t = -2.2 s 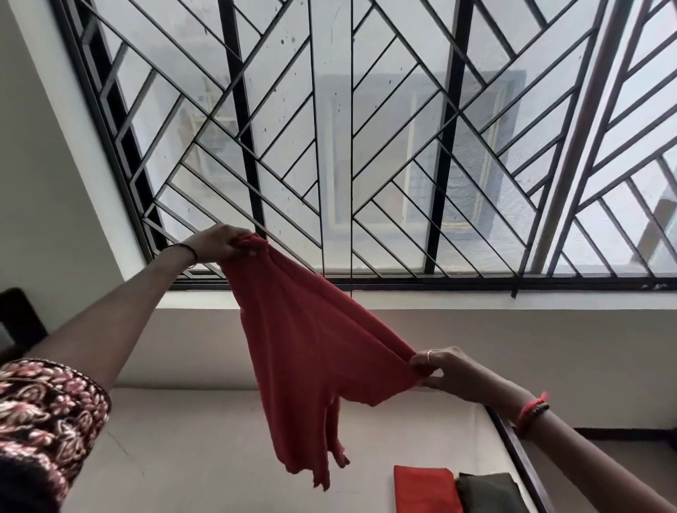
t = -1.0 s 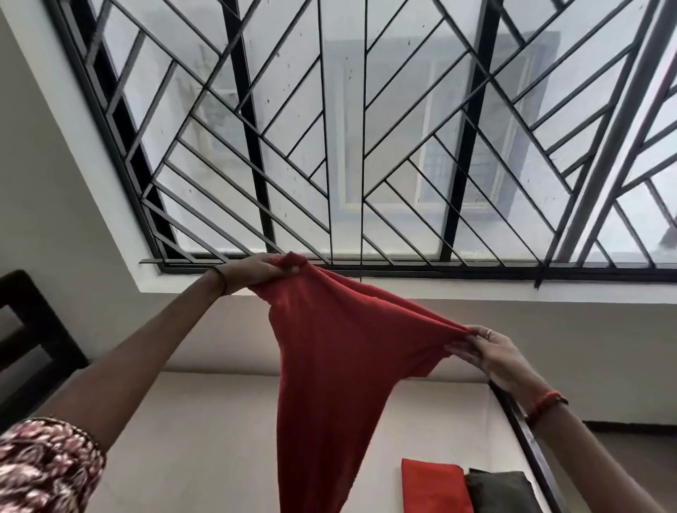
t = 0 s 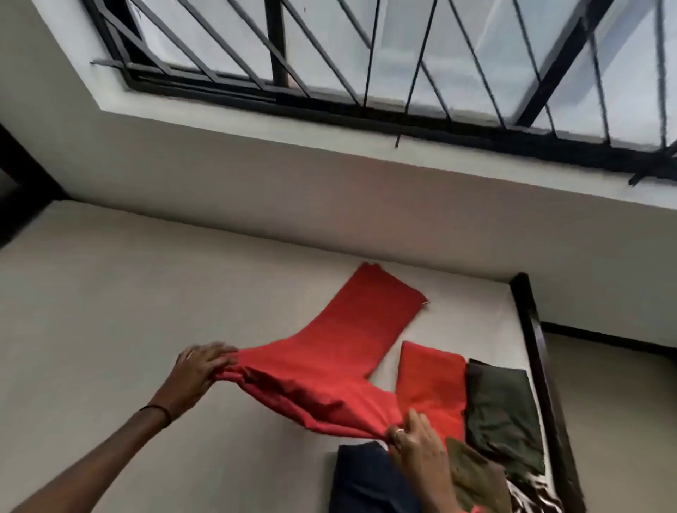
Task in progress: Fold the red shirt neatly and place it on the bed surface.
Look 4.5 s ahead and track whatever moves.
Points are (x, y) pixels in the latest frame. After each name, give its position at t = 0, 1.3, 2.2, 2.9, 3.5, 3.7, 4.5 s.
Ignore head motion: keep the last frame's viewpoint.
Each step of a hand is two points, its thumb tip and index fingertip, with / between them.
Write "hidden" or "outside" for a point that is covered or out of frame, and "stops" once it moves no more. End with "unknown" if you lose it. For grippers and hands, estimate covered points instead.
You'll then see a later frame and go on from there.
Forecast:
red shirt: (333, 354) (320, 360) (308, 369) (323, 362) (327, 359) (329, 357) (324, 360)
left hand: (220, 375)/(237, 359) (190, 461)/(177, 458) (201, 422)/(195, 456) (248, 400)/(255, 434) (265, 417)/(252, 431) (247, 414)/(240, 412) (272, 419)/(264, 417)
right hand: (386, 469)/(391, 453) (303, 351)/(305, 346) (220, 476)/(226, 436) (275, 410)/(272, 405) (288, 379)/(303, 401) (291, 377)/(318, 377) (278, 402)/(298, 376)

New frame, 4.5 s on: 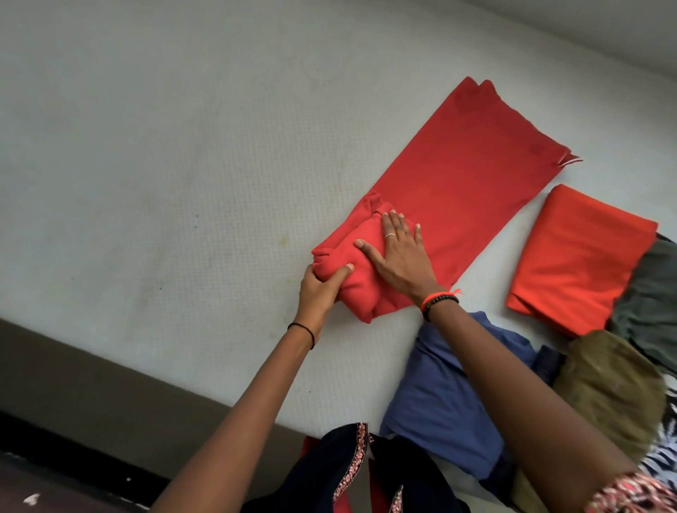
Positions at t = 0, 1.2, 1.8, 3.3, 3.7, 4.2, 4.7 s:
red shirt: (439, 196) (420, 227) (419, 225) (421, 218) (417, 213) (454, 185) (457, 183)
left hand: (351, 265)/(335, 259) (391, 228)/(386, 238) (363, 203)/(358, 215) (386, 205)/(401, 201) (398, 202)/(404, 205) (344, 149)/(362, 173) (452, 188)/(434, 188)
right hand: (359, 244)/(387, 212) (430, 268)/(420, 272) (419, 239)/(412, 248) (392, 273)/(382, 239) (379, 280)/(380, 227) (485, 165)/(485, 172) (473, 144)/(467, 153)

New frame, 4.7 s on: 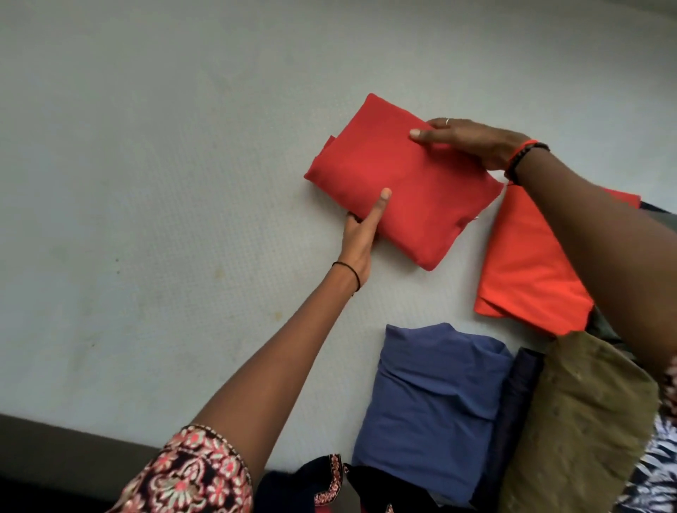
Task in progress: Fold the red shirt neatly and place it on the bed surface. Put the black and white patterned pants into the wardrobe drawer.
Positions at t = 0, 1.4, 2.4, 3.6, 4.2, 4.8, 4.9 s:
red shirt: (402, 180) (582, 246) (573, 254) stops
black and white leaf-patterned pants: (654, 471) (654, 471) (654, 471) outside (598, 420) stops
left hand: (391, 192)/(376, 190) (557, 268)/(523, 229) (498, 365)/(479, 349) outside (664, 490)/(668, 446) (662, 454)/(621, 422) (669, 449)/(611, 417)
right hand: (410, 134)/(408, 143) (638, 285)/(605, 258) (614, 376)/(674, 336) outside outside (665, 461)/(637, 439) (675, 466)/(644, 441)

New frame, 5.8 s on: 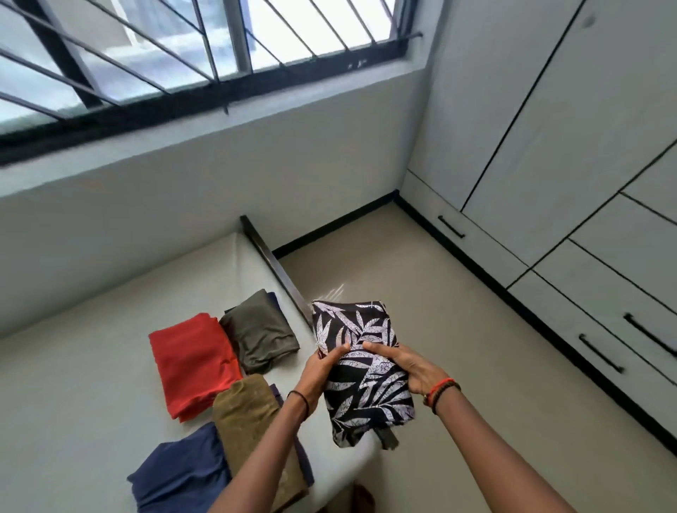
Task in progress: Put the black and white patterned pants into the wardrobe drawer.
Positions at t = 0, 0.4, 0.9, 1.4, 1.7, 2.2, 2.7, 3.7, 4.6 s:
black and white leaf-patterned pants: (362, 368) (396, 350) (503, 353) (659, 365) outside (649, 330) (594, 321) (589, 312) (609, 293)
white wardrobe drawer with black handle: (640, 320) (640, 320) (640, 320) (640, 320) (640, 320) (640, 320) (640, 320) (647, 337) (639, 362)
left hand: (356, 348)/(351, 347) (400, 327)/(392, 326) (536, 333)/(512, 328) outside/(670, 344) outside (675, 312)/(645, 314) (604, 307)/(596, 308) (605, 297)/(586, 299) (628, 280)/(610, 281)
right hand: (361, 352)/(358, 353) (412, 338)/(402, 340) (531, 340)/(516, 339) outside/(667, 358) outside outside (662, 345)/(660, 346) (634, 345)/(649, 338) (602, 393)/(614, 381)

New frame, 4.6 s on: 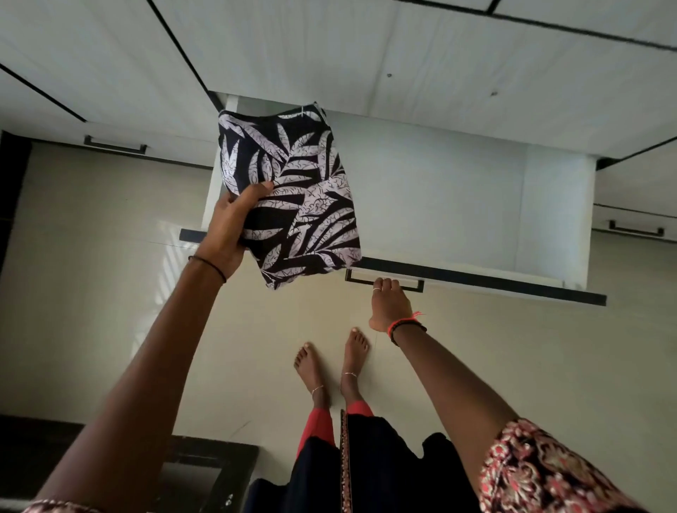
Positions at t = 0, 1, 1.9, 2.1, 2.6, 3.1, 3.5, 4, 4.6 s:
black and white leaf-patterned pants: (291, 194) (304, 219) (326, 267) (331, 277) (353, 291) (323, 286) (308, 232) (302, 180) (285, 183)
white wardrobe drawer with black handle: (402, 212) (395, 236) (392, 258) (403, 259) stops
left hand: (274, 190)/(271, 184) (292, 228)/(288, 215) (322, 293)/(317, 275) (336, 302)/(326, 278) (346, 305)/(348, 281) (312, 268)/(304, 262) (296, 220)/(281, 206) (287, 208)/(279, 193) (274, 225)/(261, 207)
right hand: (373, 313)/(382, 277) (364, 372)/(377, 335) (359, 420)/(372, 377) (363, 417)/(366, 396) (401, 311)/(371, 303) (326, 293)/(322, 284) (310, 237)/(308, 228) (307, 199)/(316, 174) (297, 240)/(305, 230)

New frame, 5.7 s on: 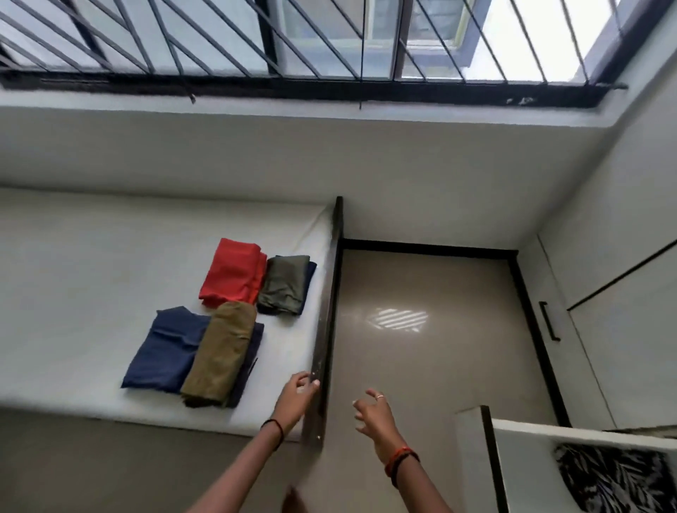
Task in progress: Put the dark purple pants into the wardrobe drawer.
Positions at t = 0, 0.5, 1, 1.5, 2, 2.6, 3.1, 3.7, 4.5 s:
stack of folded olive-brown garment and dark purple pants: (222, 354) (222, 354) (222, 354) (225, 350) (224, 353) (224, 348) (238, 328) (307, 340) outside
left hand: (316, 387)/(311, 379) (215, 373)/(213, 372) (204, 358)/(197, 359) (216, 332)/(203, 340) (215, 333)/(212, 342) (204, 316)/(215, 332) (220, 293)/(226, 323) (301, 307)/(297, 323) outside
right hand: (356, 407)/(364, 393) (276, 386)/(290, 381) (231, 361)/(260, 362) (224, 347)/(246, 348) (223, 345)/(230, 348) (226, 342)/(229, 343) (228, 313)/(238, 321) (314, 329)/(325, 339) outside

